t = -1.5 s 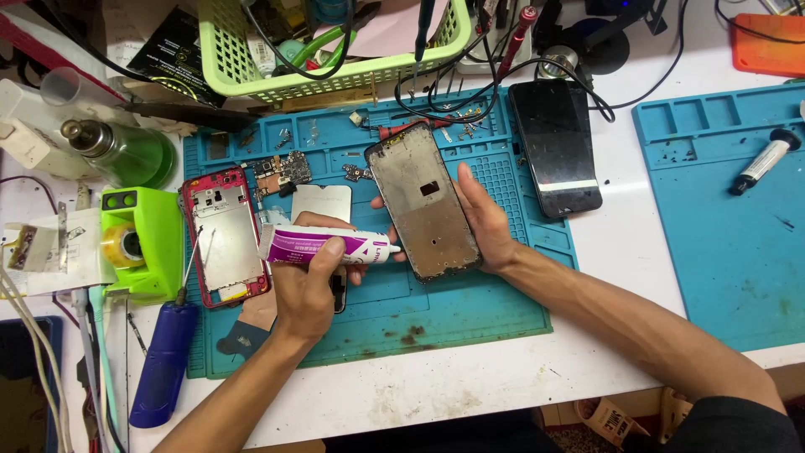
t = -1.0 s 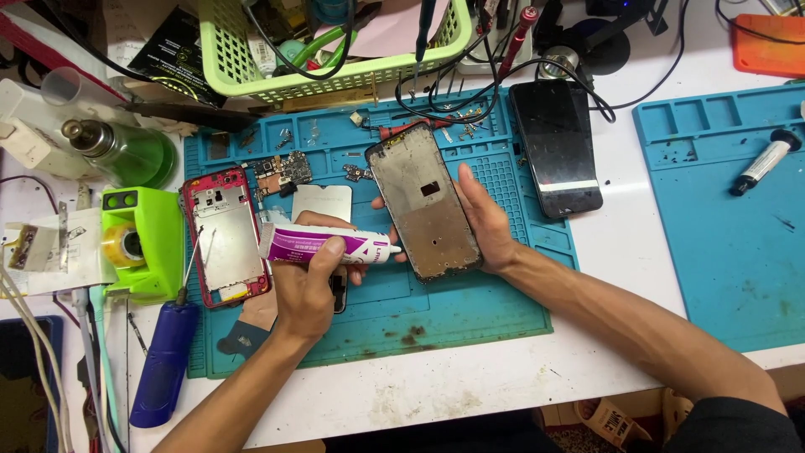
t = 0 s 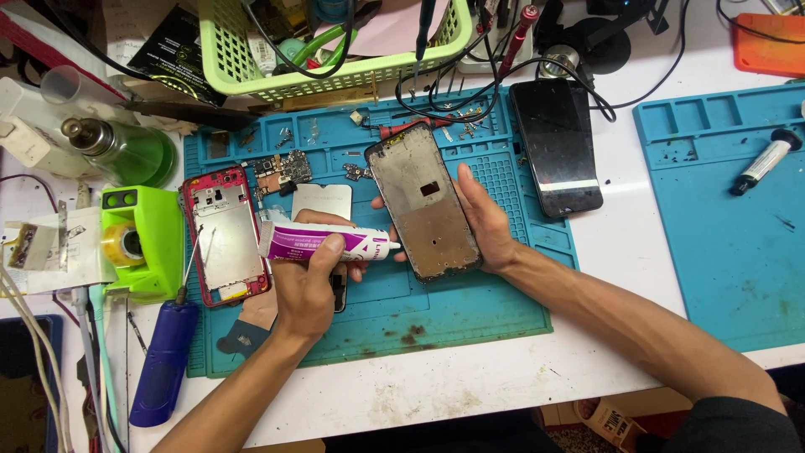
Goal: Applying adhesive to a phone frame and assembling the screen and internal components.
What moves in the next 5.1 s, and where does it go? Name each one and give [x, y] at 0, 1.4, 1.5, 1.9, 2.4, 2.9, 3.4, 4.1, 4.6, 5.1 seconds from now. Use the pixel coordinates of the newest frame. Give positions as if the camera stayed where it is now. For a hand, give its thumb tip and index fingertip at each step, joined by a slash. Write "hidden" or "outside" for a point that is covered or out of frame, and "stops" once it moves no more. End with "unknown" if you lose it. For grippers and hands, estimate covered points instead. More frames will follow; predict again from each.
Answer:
purple and white glue tube: [330, 243] [323, 238] [320, 237] [315, 234] [311, 233] [355, 276] [377, 336] [269, 193] [313, 190] [316, 182]
black-edged metal phone frame: [423, 201] [422, 202] [422, 202] [422, 202] [422, 201] [422, 201] [420, 208] [434, 274] [410, 268] [400, 291]
left hand: [336, 238]/[350, 231] [329, 233]/[344, 223] [327, 231]/[342, 222] [320, 229]/[337, 219] [317, 228]/[332, 214] [370, 278]/[384, 272] [386, 341]/[406, 351] [193, 191]/[284, 169] [237, 191]/[298, 188] [243, 192]/[300, 173]
right hand: [465, 160]/[380, 176] [459, 166]/[388, 171] [460, 163]/[387, 170] [460, 166]/[384, 173] [461, 163]/[382, 175] [464, 160]/[379, 175] [461, 168]/[380, 190] [391, 230]/[398, 249] [394, 249]/[410, 240] [382, 270]/[380, 220]

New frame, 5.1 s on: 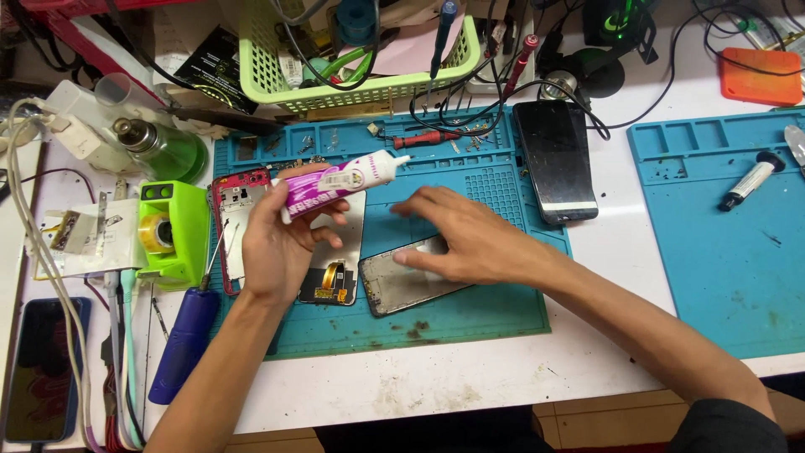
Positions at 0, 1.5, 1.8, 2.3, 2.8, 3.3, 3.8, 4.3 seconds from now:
purple and white glue tube: [340, 180] [412, 224] stops
left hand: [277, 184]/[326, 171] [359, 226]/[358, 216] stops
right hand: [397, 260]/[395, 217] [395, 239]/[378, 196] stops

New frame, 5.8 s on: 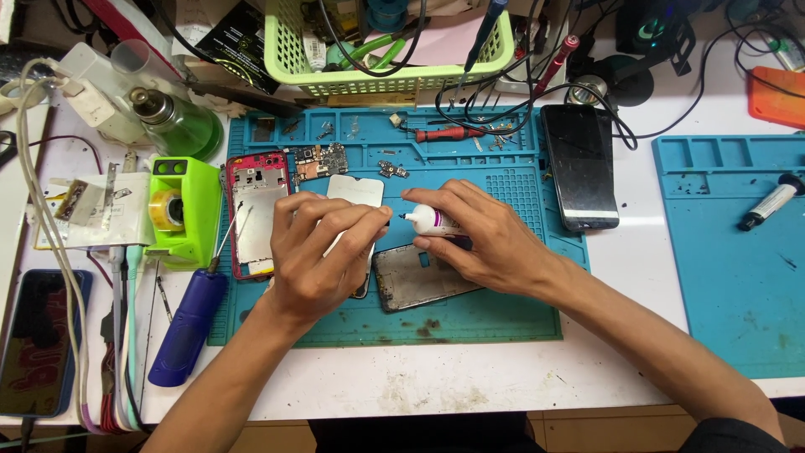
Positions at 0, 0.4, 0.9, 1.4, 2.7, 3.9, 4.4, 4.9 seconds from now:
left hand: [385, 219]/[392, 213] [385, 218]/[392, 211] [385, 218]/[392, 211] [385, 218]/[392, 212] [383, 219]/[392, 211] [402, 228]/[412, 212] [401, 229]/[404, 218] [406, 231]/[393, 234]

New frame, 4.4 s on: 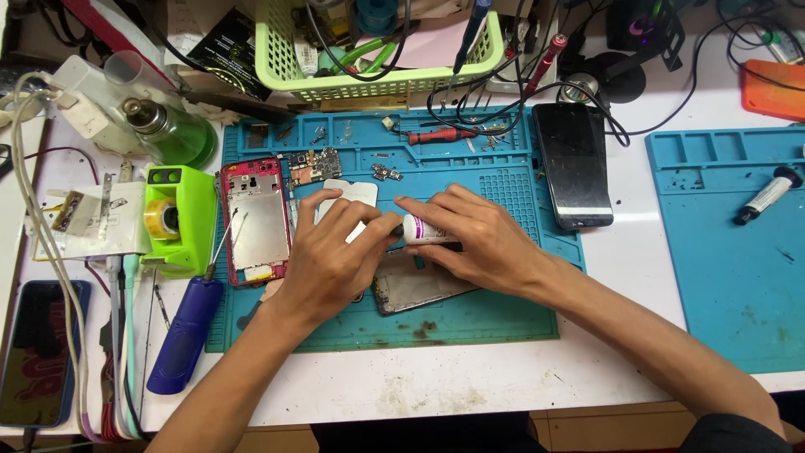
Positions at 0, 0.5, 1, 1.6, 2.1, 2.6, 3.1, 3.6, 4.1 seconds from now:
purple and white glue tube: [430, 229] [429, 234] [420, 215] [424, 227] [422, 210] [424, 218] [421, 222] [403, 210] [409, 216]
small black glue cap: hidden [394, 233] [375, 214] [377, 223] [365, 211] [367, 216] [363, 214] [344, 200] [354, 206]
left hand: [394, 232]/[397, 220] [399, 234]/[386, 236] [378, 214]/[374, 220] [382, 224]/[375, 231] [365, 209]/[365, 224] [368, 215]/[368, 229] [358, 203]/[359, 238] [337, 182]/[347, 236] [348, 186]/[356, 237]
right hand: [411, 245]/[398, 201] [411, 249]/[397, 207] [415, 230]/[410, 197] [415, 244]/[409, 215] [422, 225]/[412, 194] [428, 221]/[409, 213] [426, 218]/[407, 219] [418, 227]/[411, 190] [419, 230]/[410, 200]

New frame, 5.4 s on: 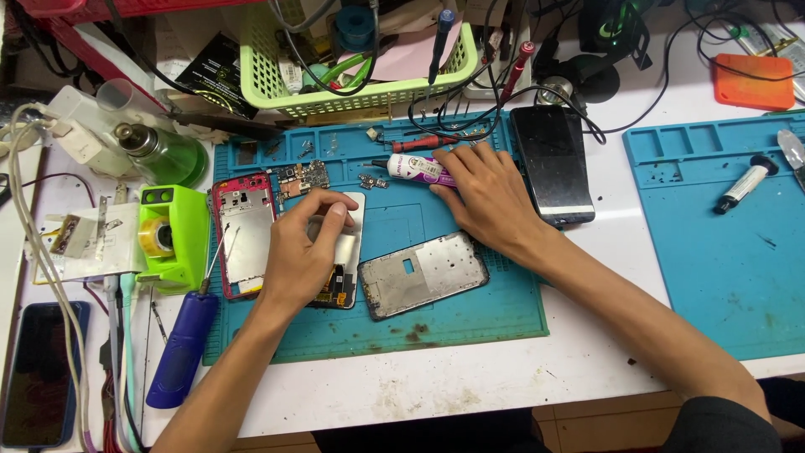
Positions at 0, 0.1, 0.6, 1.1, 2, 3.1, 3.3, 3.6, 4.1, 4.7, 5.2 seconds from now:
black-edged metal phone frame: [423, 274] [423, 274] [423, 274] [424, 275] [408, 258] [415, 246] [411, 239] [412, 231] stops
phone screen with orange flex cable: [345, 250] [345, 250] [345, 250] [345, 250] [345, 250] [326, 256] [327, 256] [331, 253] [323, 234] [284, 198] [246, 198]
left hand: [341, 208]/[360, 208] [344, 209]/[362, 210] [371, 231]/[379, 227] [383, 237]/[389, 234] [363, 223]/[381, 230] [359, 243]/[302, 182] [352, 234]/[309, 196] [347, 226]/[318, 212] [321, 193]/[316, 190] [242, 177]/[257, 178] [194, 179]/[209, 185]
right hand: [436, 185]/[433, 156] [438, 182]/[433, 154] [436, 183]/[431, 161] [483, 274]/[469, 242] [473, 273]/[441, 244] [436, 225]/[405, 209] [436, 215]/[394, 206] [453, 230]/[409, 192] [457, 245]/[416, 190] stops

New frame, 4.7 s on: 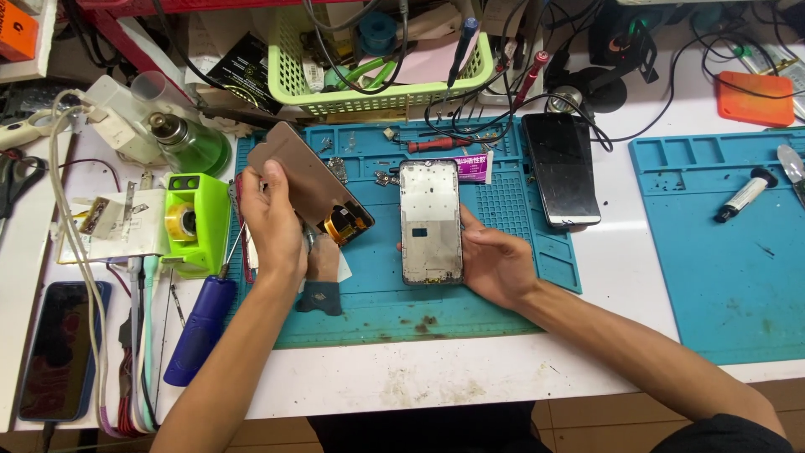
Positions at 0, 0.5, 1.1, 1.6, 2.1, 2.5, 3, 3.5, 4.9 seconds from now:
black-edged metal phone frame: [431, 221] [433, 220] [432, 219] [427, 226] [424, 227] [419, 226] [416, 228] [414, 228] [419, 225]
phone screen with orange flex cable: [312, 185] [276, 183] [280, 199] [320, 211] [329, 216] [329, 221] [348, 221] [358, 219] [379, 239]
left hand: [267, 167]/[281, 169] [225, 165]/[237, 172] [208, 161]/[300, 163] [305, 192]/[326, 160] [308, 198]/[338, 161] [317, 203]/[329, 162] [358, 218]/[328, 164] [376, 223]/[332, 168] [406, 249]/[365, 189]
right hand: [472, 236]/[430, 188] [471, 236]/[431, 183] [471, 248]/[432, 185] [471, 254]/[427, 198] [467, 280]/[429, 202] [460, 287]/[420, 206] [462, 294]/[417, 210] [461, 291]/[415, 210] [460, 278]/[415, 212]

